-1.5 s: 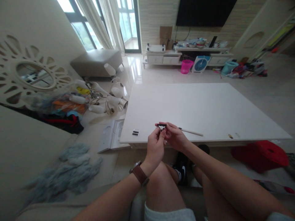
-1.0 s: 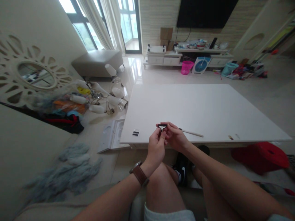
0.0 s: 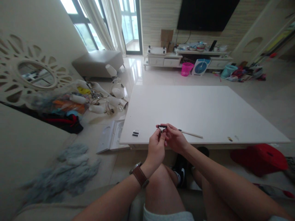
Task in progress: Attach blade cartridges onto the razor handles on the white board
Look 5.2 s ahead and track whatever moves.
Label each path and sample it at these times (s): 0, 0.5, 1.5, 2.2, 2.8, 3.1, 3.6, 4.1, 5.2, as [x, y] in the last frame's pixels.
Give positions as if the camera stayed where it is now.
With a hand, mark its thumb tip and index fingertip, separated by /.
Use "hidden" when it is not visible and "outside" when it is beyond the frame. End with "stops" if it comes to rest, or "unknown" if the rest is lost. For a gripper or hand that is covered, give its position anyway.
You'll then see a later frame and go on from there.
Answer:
right hand: [167, 127]/[162, 126] [167, 127]/[161, 126] [167, 128]/[162, 128] [170, 128]/[165, 125] [169, 129]/[165, 126] [170, 129]/[167, 126] [171, 129]/[166, 124] [167, 127]/[166, 125] [162, 132]/[163, 128]

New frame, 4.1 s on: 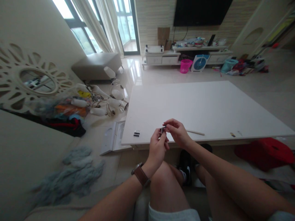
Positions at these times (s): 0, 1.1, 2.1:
right hand: [166, 126]/[166, 124] [162, 131]/[163, 127] [162, 131]/[163, 128]

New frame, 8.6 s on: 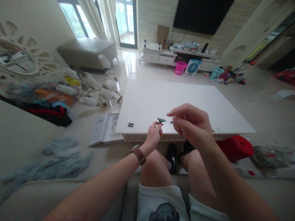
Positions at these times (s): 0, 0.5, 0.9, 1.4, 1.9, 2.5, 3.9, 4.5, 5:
black and silver razor handle: [160, 123] [158, 124] [157, 124] [157, 132] [159, 130] stops
left hand: [161, 124]/[162, 125] [161, 122]/[162, 125] [161, 120]/[160, 124] [158, 120]/[159, 125] [159, 119]/[159, 120] stops
right hand: [176, 119]/[171, 116] [163, 116]/[162, 117] [158, 118]/[157, 120] [159, 119]/[157, 118] [160, 116]/[157, 115] [162, 116]/[157, 115] stops

